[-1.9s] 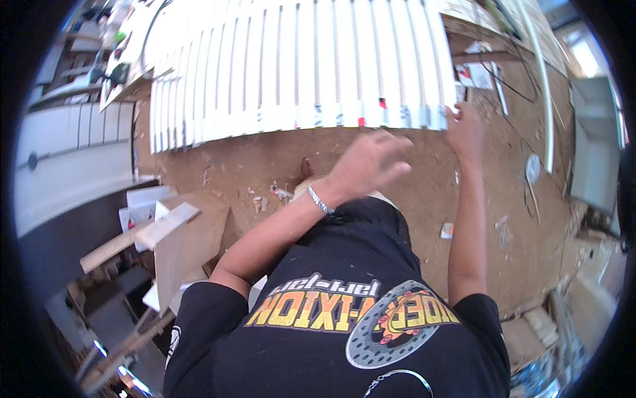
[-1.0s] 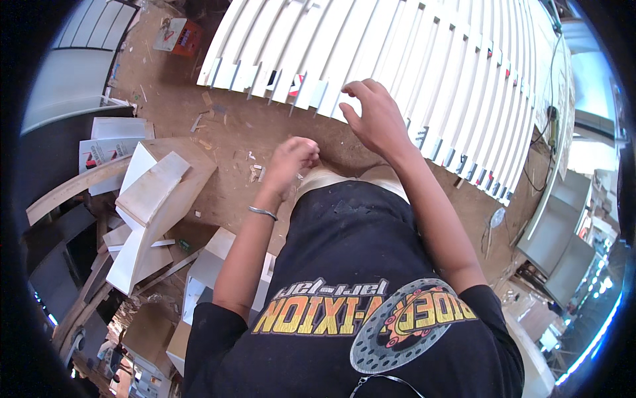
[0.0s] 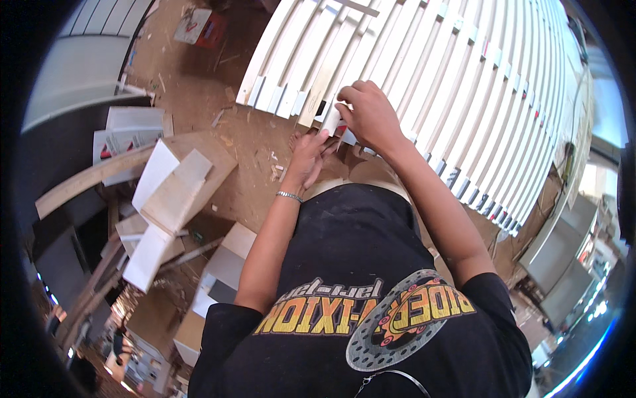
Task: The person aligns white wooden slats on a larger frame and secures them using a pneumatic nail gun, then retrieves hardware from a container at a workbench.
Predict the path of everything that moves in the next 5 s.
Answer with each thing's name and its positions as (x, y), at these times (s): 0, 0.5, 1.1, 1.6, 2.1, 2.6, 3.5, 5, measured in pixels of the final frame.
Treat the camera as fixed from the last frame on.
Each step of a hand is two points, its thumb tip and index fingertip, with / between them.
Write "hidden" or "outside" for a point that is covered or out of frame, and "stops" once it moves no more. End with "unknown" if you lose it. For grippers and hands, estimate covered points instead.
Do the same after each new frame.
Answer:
left hand: (322, 127)/(330, 128) (317, 116)/(324, 125) (294, 112)/(304, 119) (270, 103)/(285, 109) (272, 101)/(285, 106) (291, 109)/(307, 116) (349, 171)/(346, 162) (339, 175)/(352, 138)
right hand: (341, 104)/(345, 99) (329, 100)/(335, 92) (305, 85)/(315, 76) (283, 72)/(302, 64) (288, 63)/(307, 58) (352, 86)/(371, 88) (400, 184)/(402, 167) (381, 185)/(391, 158)

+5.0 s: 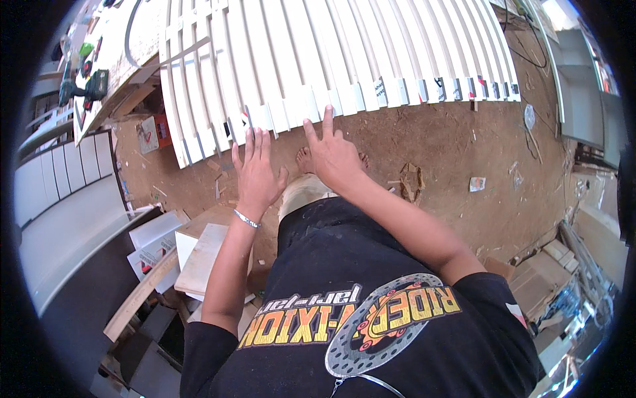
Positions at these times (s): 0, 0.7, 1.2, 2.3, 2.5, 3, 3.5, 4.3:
green pneumatic nail gun: outside outside outside outside outside outside outside (554, 95)
left hand: (280, 166)/(263, 130) (332, 146)/(330, 112) (329, 134)/(327, 109) (416, 162)/(408, 129) (438, 161)/(435, 136) (507, 65)/(495, 55) (452, 36)/(437, 33) (472, 109)/(468, 106)
right hand: (322, 148)/(311, 119) (372, 131)/(377, 106) (375, 140)/(372, 115) (470, 120)/(476, 105) (482, 111)/(487, 99) (505, 97)/(501, 94) (510, 5)/(513, 4) (556, 109)/(551, 95)

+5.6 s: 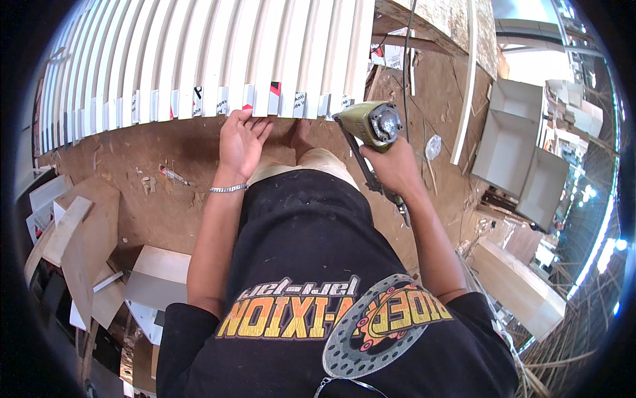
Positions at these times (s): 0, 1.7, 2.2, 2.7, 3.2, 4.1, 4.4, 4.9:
green pneumatic nail gun: (372, 137) (337, 128) (290, 127) (244, 128) (256, 124) (216, 127) (208, 113) (185, 125)
left hand: (244, 109)/(257, 104) (242, 108)/(256, 104) (222, 114)/(234, 109) (206, 117)/(219, 109) (205, 116)/(220, 108) (182, 125)/(196, 113) (166, 130)/(182, 115) (148, 136)/(166, 117)
right hand: (366, 150)/(372, 141) (343, 137)/(353, 137) (315, 135)/(326, 124) (287, 139)/(301, 130) (291, 125)/(307, 116) (263, 122)/(280, 115) (259, 108)/(278, 117) (237, 118)/(254, 106)

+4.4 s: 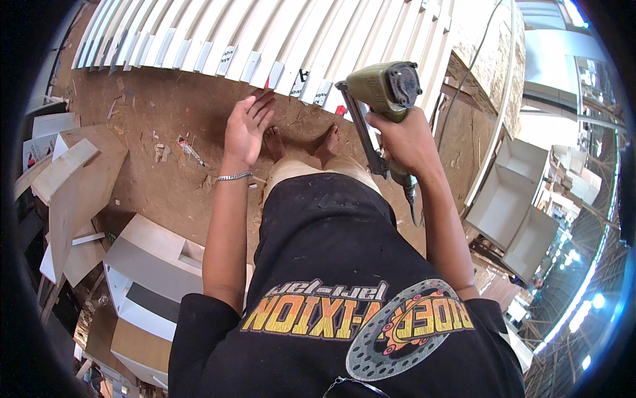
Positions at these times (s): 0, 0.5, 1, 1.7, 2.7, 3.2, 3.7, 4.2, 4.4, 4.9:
green pneumatic nail gun: (381, 104) (345, 102) (337, 85) (331, 80) (299, 61) (268, 52) (241, 34) (242, 40) (249, 29) (217, 50)
left hand: (248, 97)/(264, 90) (226, 95)/(244, 85) (213, 105)/(230, 93) (204, 106)/(209, 99) (179, 141)/(185, 133) (180, 165)/(187, 157) (168, 176)/(175, 166) (157, 150)/(164, 142) (142, 134)/(149, 126) (148, 115)/(158, 109)
right hand: (370, 115)/(379, 128) (342, 115)/(353, 110) (330, 98)/(344, 104) (321, 94)/(338, 99) (295, 74)/(313, 81) (266, 67)/(286, 72) (243, 51)/(261, 53) (239, 54)/(260, 54) (243, 44)/(263, 48) (206, 68)/(226, 67)

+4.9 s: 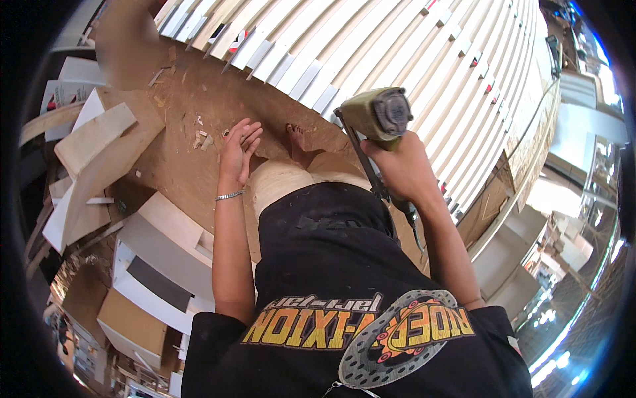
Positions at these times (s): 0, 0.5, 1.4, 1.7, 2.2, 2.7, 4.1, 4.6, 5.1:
green pneumatic nail gun: (376, 125) (373, 128) (341, 101) (319, 98) (367, 90) (430, 113) (465, 174) (467, 210) (463, 198)
left hand: (242, 126)/(248, 120) (199, 94)/(209, 91) (177, 87)/(188, 84) (172, 94)/(182, 90) (292, 167)/(329, 168) (303, 200)/(349, 159) (287, 104)/(292, 103) (275, 95)/(284, 90) (272, 99)/(284, 92)
right hand: (368, 143)/(376, 143) (360, 138)/(368, 155) (321, 110)/(335, 128) (305, 107)/(322, 119) (365, 85)/(343, 80) (453, 107)/(414, 90) (468, 171)/(450, 146) (465, 204)/(458, 184) (460, 189)/(456, 173)

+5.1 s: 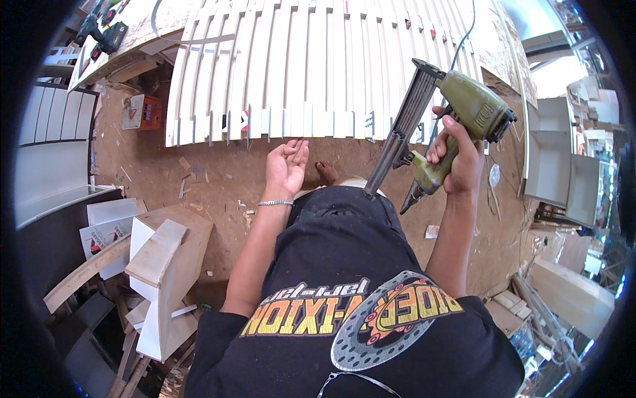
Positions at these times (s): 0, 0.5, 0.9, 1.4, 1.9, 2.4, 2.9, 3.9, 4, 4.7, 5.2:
green pneumatic nail gun: (453, 123) (452, 121) (446, 116) (436, 111) (451, 121) (439, 118) (443, 118) (434, 117) (433, 117) (448, 139) (440, 129)
left hand: (293, 148)/(297, 140) (303, 141)/(314, 141) (317, 136)/(320, 140) (321, 134)/(317, 143) (302, 137)/(307, 143) (303, 144)/(305, 149) (290, 142)/(293, 142) (294, 132)/(290, 136) (297, 134)/(293, 139) (334, 136)/(337, 143) (334, 137)/(337, 149)
right hand: (445, 119)/(438, 112) (446, 116)/(436, 110) (437, 113)/(429, 109) (426, 109)/(419, 106) (440, 121)/(433, 116) (430, 116)/(423, 114) (434, 116)/(427, 114) (425, 117)/(418, 115) (423, 117)/(417, 115) (439, 136)/(433, 134) (430, 131)/(427, 129)

